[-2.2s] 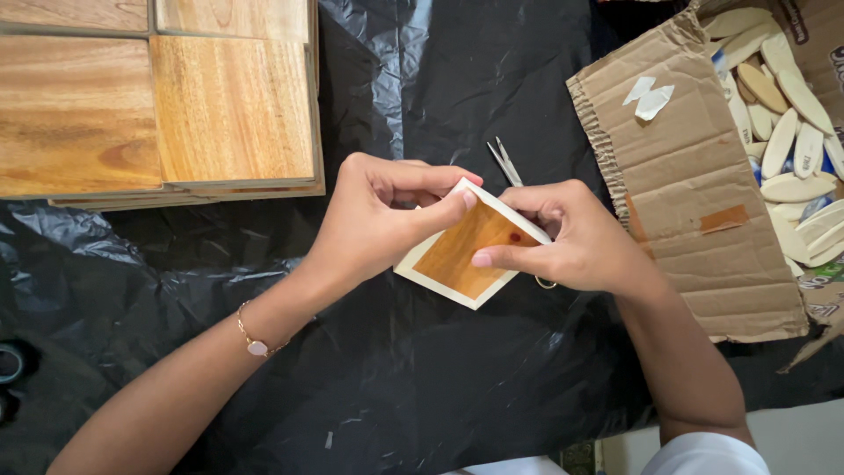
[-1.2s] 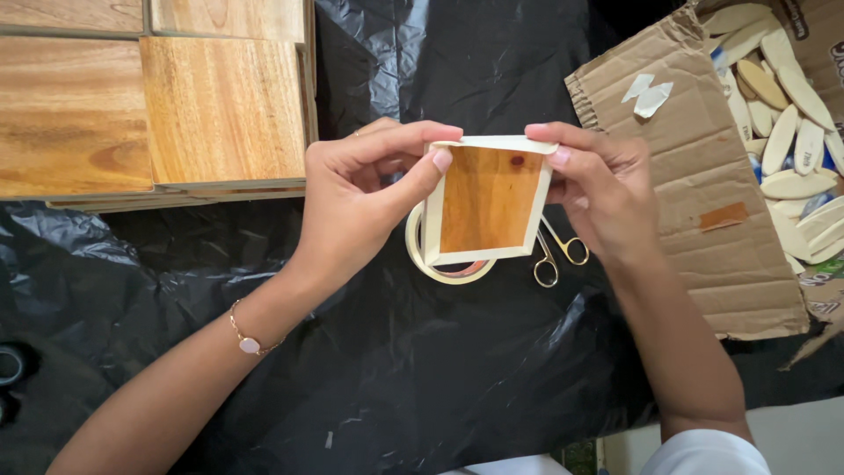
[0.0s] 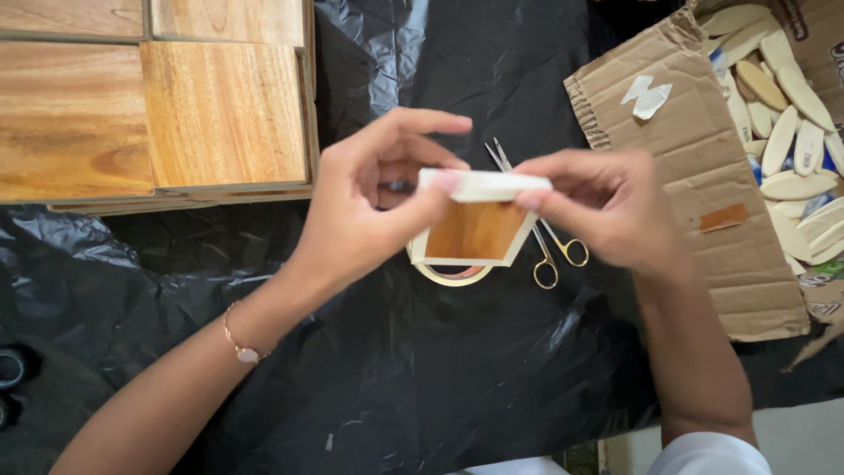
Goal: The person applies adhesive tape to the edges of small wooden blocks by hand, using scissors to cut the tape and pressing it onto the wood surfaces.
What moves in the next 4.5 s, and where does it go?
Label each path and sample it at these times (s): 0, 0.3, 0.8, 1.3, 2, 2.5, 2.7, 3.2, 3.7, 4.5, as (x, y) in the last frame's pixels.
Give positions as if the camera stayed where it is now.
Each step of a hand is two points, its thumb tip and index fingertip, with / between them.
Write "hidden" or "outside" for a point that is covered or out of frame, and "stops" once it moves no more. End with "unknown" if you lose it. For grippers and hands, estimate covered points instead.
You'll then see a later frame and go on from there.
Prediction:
square wooden block with taped edges: (476, 220) (473, 239) (493, 229) (486, 239) (489, 274) (498, 265) (499, 269) (503, 240) (529, 192) (500, 139)
left hand: (455, 183)/(467, 132) (484, 216)/(481, 185) (467, 201)/(479, 163) (474, 231)/(490, 164) (467, 238)/(498, 163) (475, 225)/(495, 146) (468, 226)/(480, 127) (476, 216)/(484, 141) (472, 246)/(505, 173) (489, 237)/(487, 203)
right hand: (522, 198)/(511, 175) (512, 206)/(496, 192) (536, 194)/(523, 178) (474, 229)/(503, 215) (542, 241)/(505, 221) (544, 236)/(510, 213) (541, 237)/(509, 214) (554, 213)/(528, 178) (593, 169)/(568, 138) (573, 155)/(560, 108)

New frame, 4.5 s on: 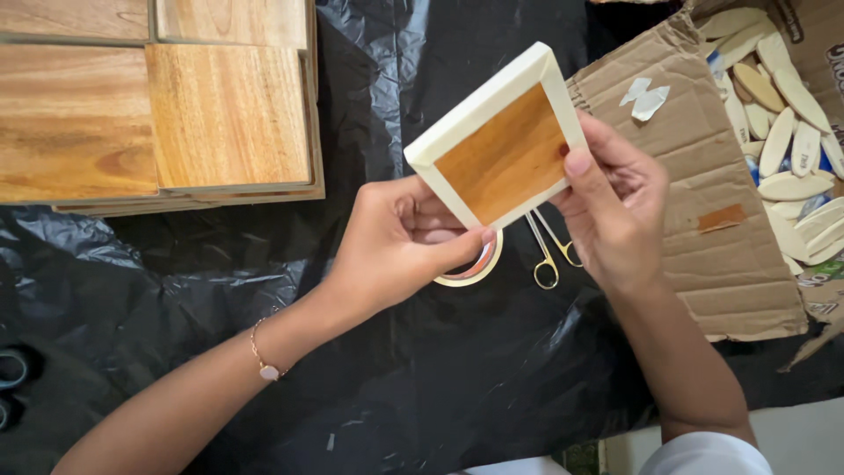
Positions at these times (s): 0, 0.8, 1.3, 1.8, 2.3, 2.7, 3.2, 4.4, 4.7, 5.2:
square wooden block with taped edges: (500, 142) (490, 140) (498, 155) (496, 161) (496, 198) (489, 222) (514, 170) (489, 192) (485, 218) (491, 183)
left hand: (489, 239)/(487, 205) (457, 187)/(470, 114) (461, 198)/(486, 127) (452, 200)/(482, 134) (448, 225)/(493, 169) (443, 238)/(495, 190) (458, 219)/(480, 137) (458, 281)/(452, 115) (452, 301)/(467, 148) (463, 275)/(447, 103)
right hand: (572, 158)/(559, 112) (486, 253)/(646, 57) (507, 245)/(596, 88) (535, 268)/(611, 88) (542, 232)/(585, 145) (574, 197)/(623, 161) (510, 237)/(627, 118) (500, 269)/(551, 121) (486, 296)/(503, 154) (505, 254)/(568, 107)

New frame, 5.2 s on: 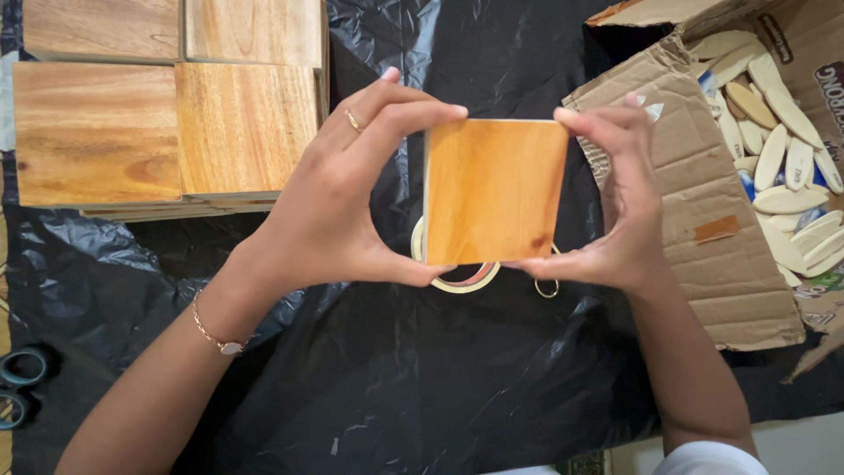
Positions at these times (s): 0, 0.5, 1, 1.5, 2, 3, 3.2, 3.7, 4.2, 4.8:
square wooden block with taped edges: (494, 190) (477, 136) (492, 180) (499, 191) (489, 256) (506, 249) (515, 252) (507, 179) (495, 182) (494, 195)
left hand: (468, 275)/(455, 116) (458, 223)/(407, 71) (469, 254)/(454, 106) (481, 289)/(431, 67) (427, 259)/(443, 93) (439, 221)/(431, 86) (440, 223)/(442, 102) (483, 261)/(430, 76) (468, 267)/(456, 96) (469, 227)/(454, 140)
right hand: (508, 259)/(567, 121) (537, 193)/(553, 195) (506, 246)/(558, 96) (511, 267)/(579, 115) (529, 315)/(549, 155) (542, 317)/(582, 154) (556, 320)/(587, 148) (511, 250)/(597, 131) (535, 279)/(639, 85) (562, 220)/(563, 100)

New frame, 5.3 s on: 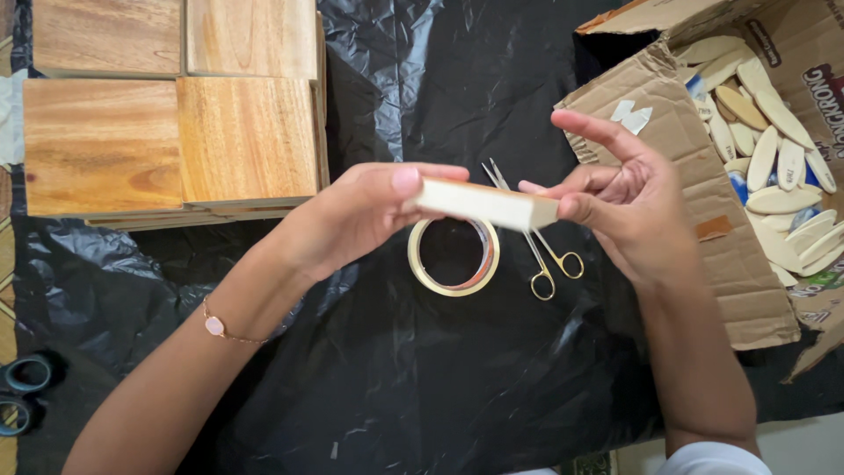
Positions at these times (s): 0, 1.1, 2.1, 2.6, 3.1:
square wooden block with taped edges: (485, 203) (497, 197) (536, 214) (274, 45) (232, 3)
left hand: (414, 180)/(469, 177) (448, 182)/(495, 206) (483, 248)/(488, 189) (267, 133)/outside (220, 64)/outside
right hand: (558, 208)/(555, 118) (534, 187)/(551, 178) (662, 188)/(556, 99) (579, 170)/(525, 153) (586, 134)/(530, 117)

